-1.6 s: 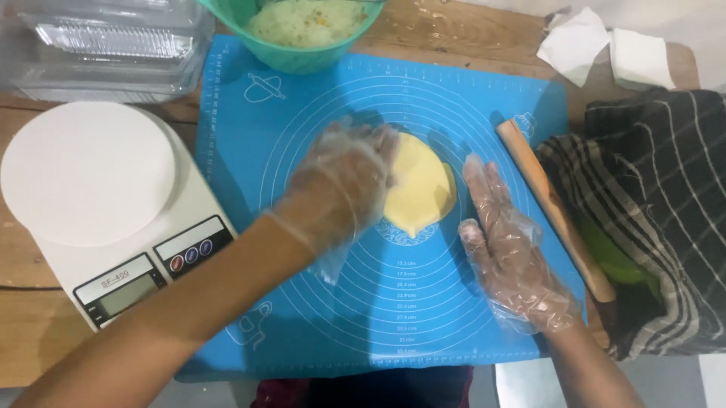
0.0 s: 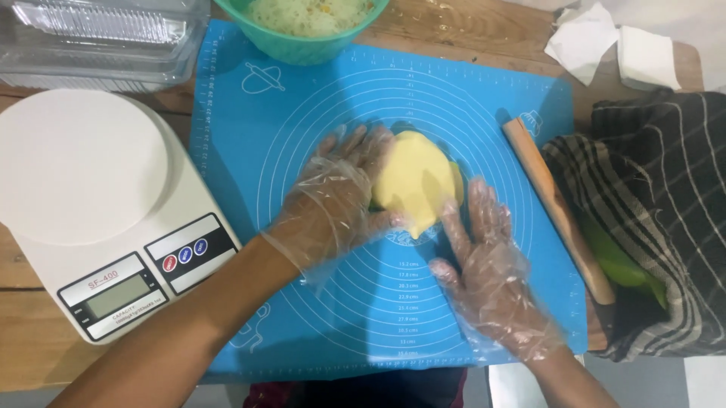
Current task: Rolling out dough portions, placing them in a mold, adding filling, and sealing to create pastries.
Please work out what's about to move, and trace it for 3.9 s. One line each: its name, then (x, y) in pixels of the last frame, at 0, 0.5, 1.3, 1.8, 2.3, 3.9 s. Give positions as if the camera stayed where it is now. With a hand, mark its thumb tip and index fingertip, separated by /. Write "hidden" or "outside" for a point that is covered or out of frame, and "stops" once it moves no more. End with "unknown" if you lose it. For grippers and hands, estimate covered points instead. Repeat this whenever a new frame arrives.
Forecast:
green plastic bowl of noodle filling: (304, 20) (304, 20) (304, 20) (304, 20) (304, 20) (347, 43)
metal spoon: hidden hidden hidden outside outside (321, 44)
left hand: (403, 219)/(389, 138) (406, 214)/(389, 132) (402, 225)/(378, 127) (394, 209)/(350, 116) (308, 31)/outside (317, 132)/(306, 135)
right hand: (432, 265)/(441, 202) (478, 127)/(455, 129) (402, 172)/(391, 123) (372, 216)/(364, 163) (510, 157)/(572, 109) (389, 108)/(383, 116)

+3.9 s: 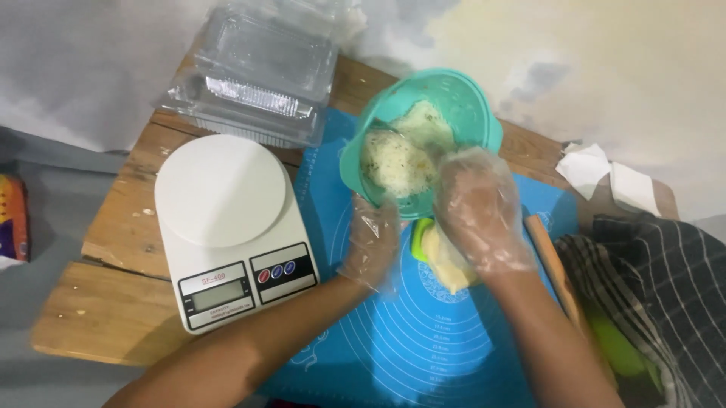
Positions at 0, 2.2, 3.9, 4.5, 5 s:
green plastic bowl of noodle filling: (422, 142) (426, 158) (429, 153) (430, 150) (424, 145)
metal spoon: (417, 143) (394, 196) (404, 207) (431, 186) (472, 145)
left hand: (382, 198)/(381, 200) (400, 208)/(360, 169) (406, 215)/(384, 180) (409, 213)/(385, 176) (392, 218)/(385, 197)
right hand: (452, 192)/(448, 197) (417, 263)/(413, 243) (435, 250)/(419, 217) (455, 198)/(432, 185) (523, 202)/(508, 178)

